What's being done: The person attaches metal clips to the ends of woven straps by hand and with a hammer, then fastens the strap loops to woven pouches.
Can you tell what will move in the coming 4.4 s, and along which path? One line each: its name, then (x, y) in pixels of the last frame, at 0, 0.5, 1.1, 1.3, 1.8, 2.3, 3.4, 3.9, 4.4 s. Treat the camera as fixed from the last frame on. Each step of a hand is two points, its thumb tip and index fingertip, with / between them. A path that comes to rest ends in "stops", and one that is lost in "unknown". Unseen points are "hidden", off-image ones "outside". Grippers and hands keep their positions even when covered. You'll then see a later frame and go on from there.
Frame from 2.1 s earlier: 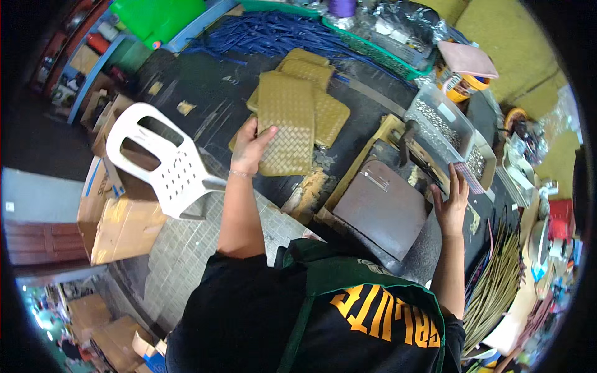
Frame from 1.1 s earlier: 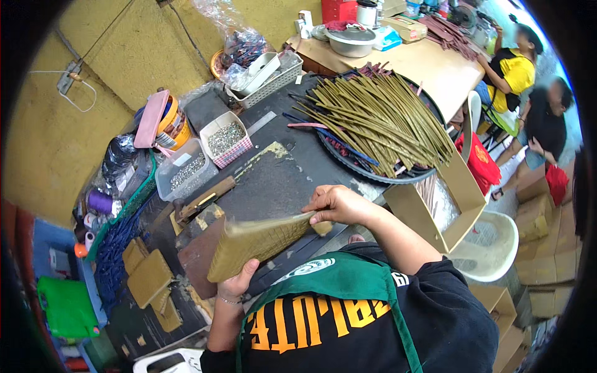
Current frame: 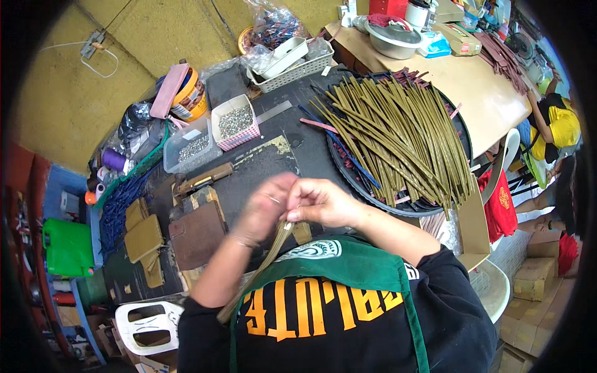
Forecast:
olive woven pouch: (262, 266) (287, 243) (277, 248) (281, 246) (305, 229) (280, 253) (297, 237) (275, 264) (270, 260)
olive woven strap: hidden hidden hidden hidden (391, 115) (364, 115) (368, 145) (441, 118) (367, 167)
left hand: (266, 198)/(288, 179) (318, 208)/(323, 217) (325, 185)/(332, 195) (324, 189)/(332, 197) (327, 200)/(334, 193) (342, 207)/(349, 198) (323, 199)/(332, 196) (322, 207)/(317, 203) (305, 205)/(311, 213)
right hand: (290, 217)/(292, 208) (394, 149)/(399, 144) (405, 134)/(408, 136) (408, 134)/(411, 136) (399, 108)/(395, 96) (363, 124)/(363, 105) (411, 83)/(404, 79) (464, 125)/(461, 124) (354, 195)/(350, 188)

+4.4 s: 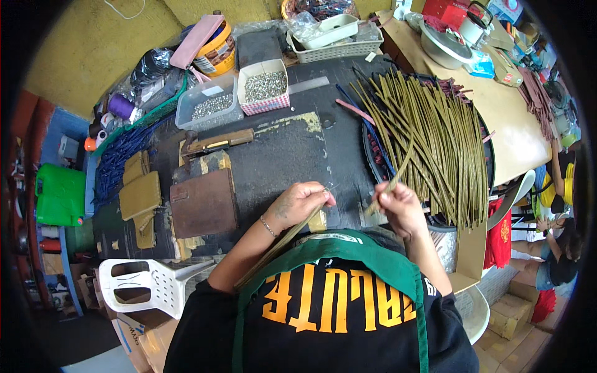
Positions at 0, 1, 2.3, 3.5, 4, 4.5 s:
olive woven pouch: (278, 247) (278, 252) hidden hidden (253, 271) (259, 263)
olive woven strap: (401, 170) (376, 159) (392, 132) (367, 127) (262, 147) (269, 136)
left hand: (328, 195)/(332, 204) (341, 210)/(345, 208) (330, 230)/(327, 231) (327, 232)/(325, 230) (274, 206)/(282, 208) (282, 197)/(290, 197)
right hand: (382, 196)/(379, 187) (353, 193)/(351, 179) (405, 104)/(399, 102) (375, 74)/(369, 70) (281, 88)/(283, 86) (288, 89)/(290, 88)

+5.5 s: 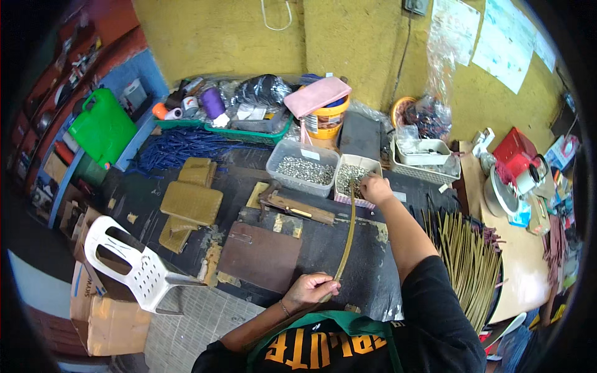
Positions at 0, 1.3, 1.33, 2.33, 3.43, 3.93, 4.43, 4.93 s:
olive woven pouch: (289, 322) (284, 325) (284, 324) (284, 334) (275, 337) hidden hidden hidden
olive woven strap: (352, 231) (356, 239) (356, 238) (358, 250) (415, 275) (406, 306) (406, 306) (398, 272)
left hand: (335, 284)/(338, 287) (341, 285)/(341, 280) (341, 285)/(341, 279) (354, 303)/(350, 300) (342, 301)/(343, 295) (341, 305)/(340, 300) (342, 307)/(343, 299) (335, 314)/(333, 307)
right hand: (362, 186)/(364, 186) (353, 278)/(349, 274) (353, 278)/(349, 274) (362, 273)/(366, 244) (365, 281)/(369, 273) (359, 305)/(365, 298) (357, 311)/(364, 302) (347, 310)/(350, 295)

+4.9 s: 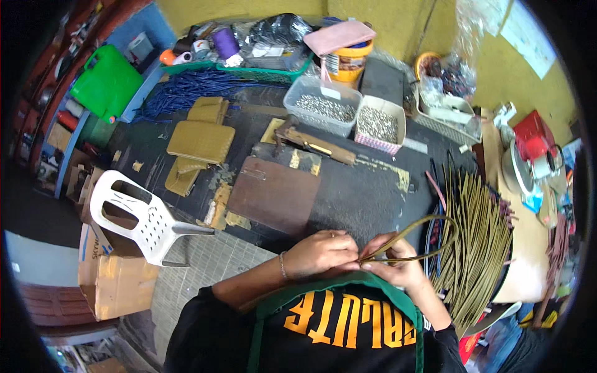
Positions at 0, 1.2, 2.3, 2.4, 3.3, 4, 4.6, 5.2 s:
olive woven pouch: hidden (240, 287) (275, 300) (274, 301) hidden (272, 310) (267, 310) (268, 301)
olive woven strap: (424, 222) (368, 172) (432, 306) (432, 306) (434, 305) (426, 316) (426, 315) (442, 229)
left hand: (354, 264)/(353, 257) (315, 247)/(315, 238) (378, 274)/(383, 268) (377, 274)/(383, 268) unknown
right hand: (367, 261)/(372, 243) (337, 111)/(337, 110) (392, 270)/(391, 263) (392, 271)/(391, 264) (393, 273)/(389, 266) (387, 277)/(385, 272) (386, 276)/(384, 272) (371, 261)/(372, 255)

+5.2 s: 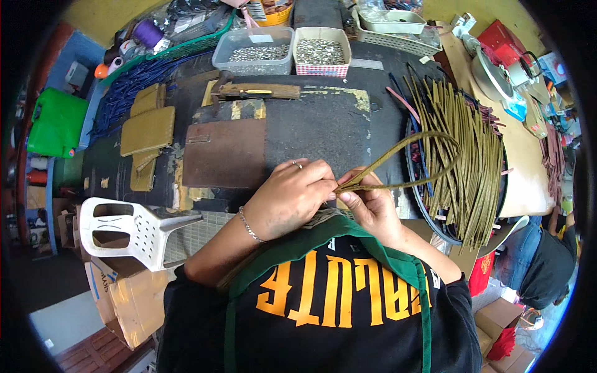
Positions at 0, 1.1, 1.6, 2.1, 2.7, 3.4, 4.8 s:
olive woven pouch: (238, 269) (256, 259) (248, 266) (251, 260) (264, 240) (272, 239) (305, 174)
olive woven pouch: (147, 131) (147, 131) (147, 131) (147, 131) (147, 131) (147, 131) (135, 117)
olive woven strap: (415, 140) (383, 123) (393, 163) (389, 135) (361, 135) (369, 134) (334, 91)
left hand: (329, 201)/(331, 188) (325, 194)/(319, 181) (316, 192)/(318, 185) (331, 194)/(330, 167) (324, 182)/(323, 191) (327, 188)/(330, 180) (124, 116)/(115, 120)
right hand: (341, 195)/(341, 189) (328, 189)/(328, 179) (327, 193)/(327, 182) (328, 183)/(326, 176) (335, 170)/(330, 164) (337, 179)/(346, 176) (468, 151)/(474, 147)

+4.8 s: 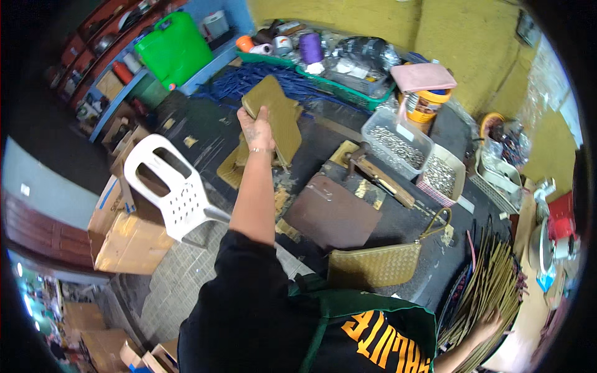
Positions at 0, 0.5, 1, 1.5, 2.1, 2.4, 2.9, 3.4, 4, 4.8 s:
olive woven pouch: (273, 117) (458, 171) (445, 177) (432, 246) (401, 244) (399, 244) (394, 243) (444, 256) (405, 289) (395, 296)
left hand: (267, 109)/(255, 104) (429, 140)/(428, 124) (420, 149)/(417, 132) (360, 216)/(353, 200) (448, 267)/(457, 250) (448, 268)/(458, 252) (449, 271)/(458, 252) (435, 268)/(436, 259) (436, 275)/(435, 277) (436, 284)/(438, 283)
right hand: (491, 307)/(496, 306) (462, 255)/(450, 241) (441, 253)/(435, 246) (472, 267)/(477, 258) (465, 260)/(471, 248) (466, 263)/(472, 252) (468, 262)/(474, 259) (475, 256)/(484, 252) (450, 275)/(458, 267) (464, 324)/(467, 322)

